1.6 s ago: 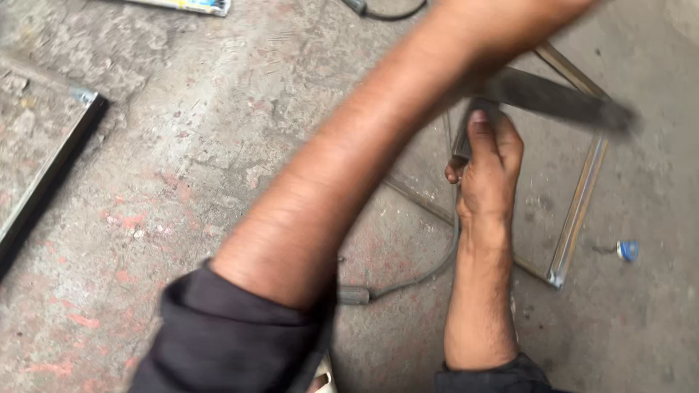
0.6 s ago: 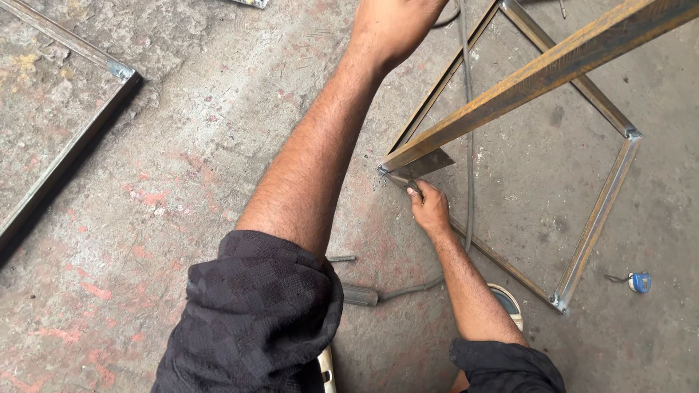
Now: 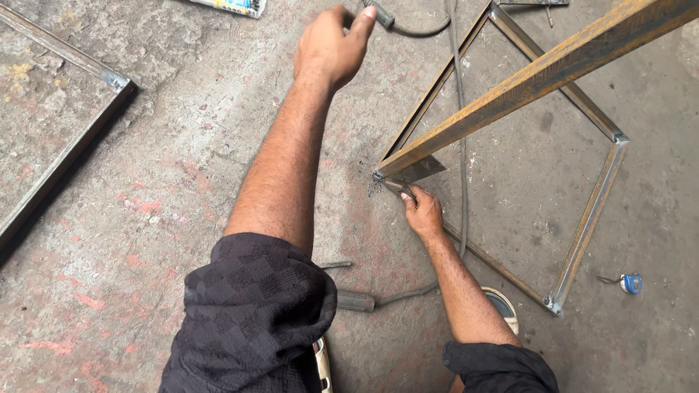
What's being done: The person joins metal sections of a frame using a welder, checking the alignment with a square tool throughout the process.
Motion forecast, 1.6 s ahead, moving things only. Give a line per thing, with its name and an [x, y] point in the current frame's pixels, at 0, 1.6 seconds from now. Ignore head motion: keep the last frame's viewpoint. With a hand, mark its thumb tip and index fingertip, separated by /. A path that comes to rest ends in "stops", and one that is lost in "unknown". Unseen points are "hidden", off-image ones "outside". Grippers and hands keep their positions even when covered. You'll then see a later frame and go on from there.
steel try square: [411, 174] [340, 205]
left hand: [370, 12]/[351, 27] [347, 17]/[330, 26]
right hand: [403, 193]/[406, 189] [352, 232]/[352, 224]

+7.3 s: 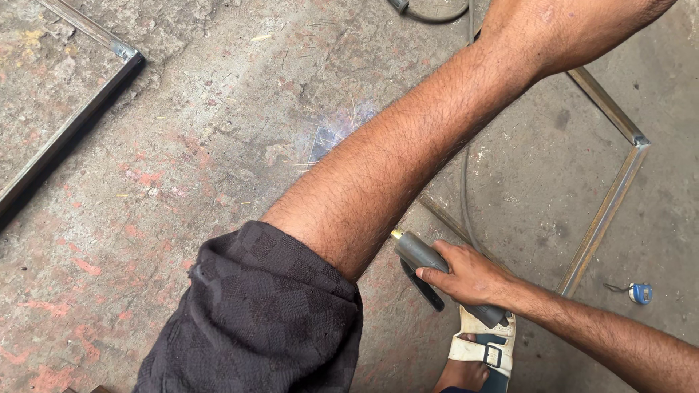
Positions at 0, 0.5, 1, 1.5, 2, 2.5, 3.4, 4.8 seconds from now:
welding electrode holder with rod: [421, 255] [408, 266] [248, 221] [231, 231] stops
long rusty angle iron bar: hidden hidden hidden outside [651, 5] outside outside outside
right hand: [420, 275]/[433, 256] [412, 289]/[417, 266] [325, 284]/[322, 258] [325, 227]/[335, 203] [301, 213]/[317, 188] [344, 274]/[321, 249] [426, 122]/[431, 76] [380, 133]/[370, 124]

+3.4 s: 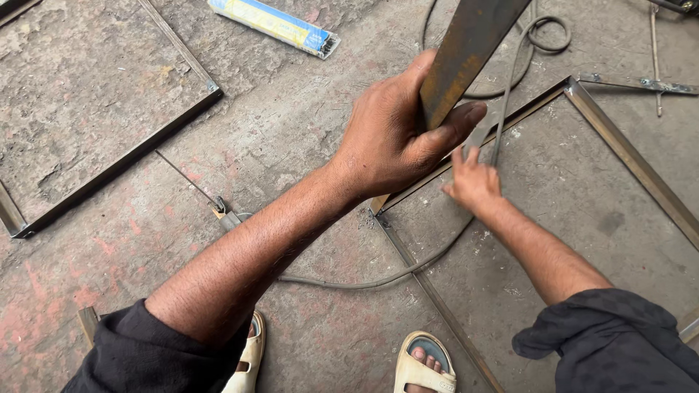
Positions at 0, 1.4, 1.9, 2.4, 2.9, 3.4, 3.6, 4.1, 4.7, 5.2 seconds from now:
long rusty angle iron bar: [448, 82] [466, 86] [462, 87] [465, 90] [451, 93] [464, 91] [454, 88] [465, 92] [462, 92] [491, 85]
left hand: [478, 117]/[461, 80] [470, 118]/[481, 60] [464, 113]/[476, 86] [469, 120]/[475, 112] [455, 142]/[459, 135] [464, 130]/[467, 119] [462, 128]/[466, 116] [471, 125]/[475, 118] [473, 127]/[474, 116] [530, 122]/[518, 84]
right hand: [443, 190]/[462, 148] [403, 188]/[395, 178] [407, 189]/[396, 180] [402, 184]/[394, 179] [408, 190]/[399, 184] [392, 190]/[385, 183] [393, 187]/[395, 190] [383, 179]/[374, 166] [380, 179]/[369, 161] [386, 176]/[378, 166]

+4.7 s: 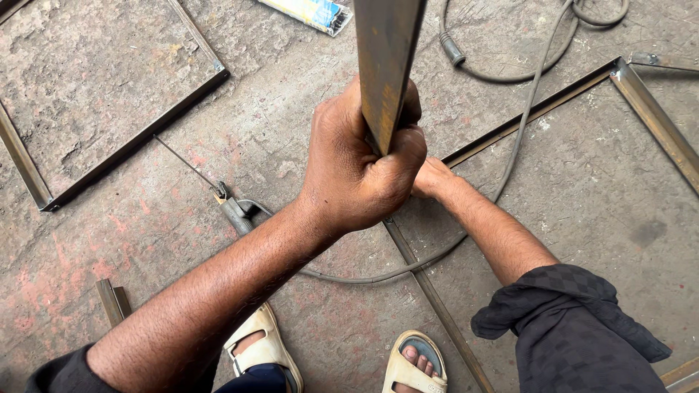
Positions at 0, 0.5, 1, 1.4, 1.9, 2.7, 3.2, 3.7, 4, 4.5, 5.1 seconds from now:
steel try square: hidden hidden hidden hidden hidden [412, 187] [499, 88] [412, 107] [411, 114] [401, 111] hidden
long rusty angle iron bar: [384, 93] [387, 90] [397, 89] [384, 90] [388, 90] [379, 85] [356, 80] [308, 79] [308, 88] [290, 103] [367, 118]
left hand: [403, 137]/[401, 124] [447, 140]/[428, 87] [466, 141]/[439, 59] [468, 135]/[434, 59] [470, 124]/[436, 65] [440, 107]/[405, 118] [390, 89]/[375, 114] [360, 101]/[336, 130] [361, 117]/[339, 137] [370, 139]/[332, 162] [371, 135]/[356, 117]
right hand: [366, 175]/[359, 154] [378, 171]/[374, 158] [397, 177]/[394, 171] [401, 178]/[398, 174] [405, 177]/[401, 177] [415, 183]/[409, 185] [449, 136]/[441, 138] [400, 172]/[389, 154] [408, 153]/[396, 148] [390, 161]/[387, 140] [416, 95]/[392, 83]

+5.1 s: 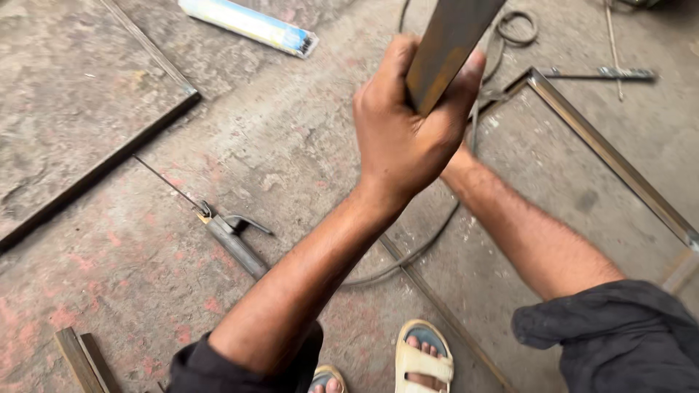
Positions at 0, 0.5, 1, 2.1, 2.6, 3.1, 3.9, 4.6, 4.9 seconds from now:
steel try square: hidden hidden hidden outside outside [405, 179] [394, 186] [400, 180] [411, 113]
long rusty angle iron bar: [439, 71] [451, 75] [463, 60] [410, 82] [431, 72] [431, 72] [431, 72] [431, 72] [461, 52]
left hand: [477, 62]/[449, 60] [452, 72]/[438, 55] [467, 59]/[456, 34] [423, 148]/[444, 135] [460, 137]/[420, 89] [414, 107]/[389, 76] [359, 108]/[352, 115] [386, 113]/[375, 105] [513, 111]/[463, 57]
right hand: [424, 81]/[397, 77] [441, 105]/[434, 91] [443, 56]/[418, 57] [623, 2]/outside [495, 64]/[483, 59] [425, 171]/[410, 170] [416, 179]/[405, 177] [421, 176]/[408, 172] [443, 132]/[429, 125]

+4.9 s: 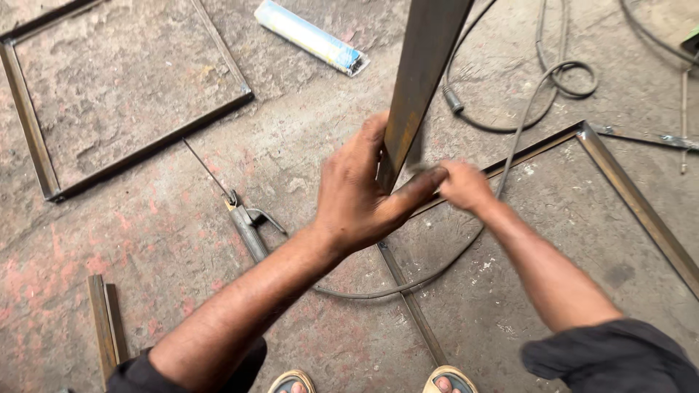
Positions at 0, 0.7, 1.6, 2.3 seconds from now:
steel try square: [416, 158] [479, 13] [624, 39] [354, 80]
long rusty angle iron bar: [407, 115] [405, 124] [386, 128] [321, 122]
left hand: [437, 184]/[406, 120] [404, 187]/[410, 177] [382, 185]/[394, 176] [351, 172]/[367, 172]
right hand: [443, 185]/[433, 174] [470, 112]/[439, 111] [599, 43]/[546, 52] [374, 136]/[357, 132]

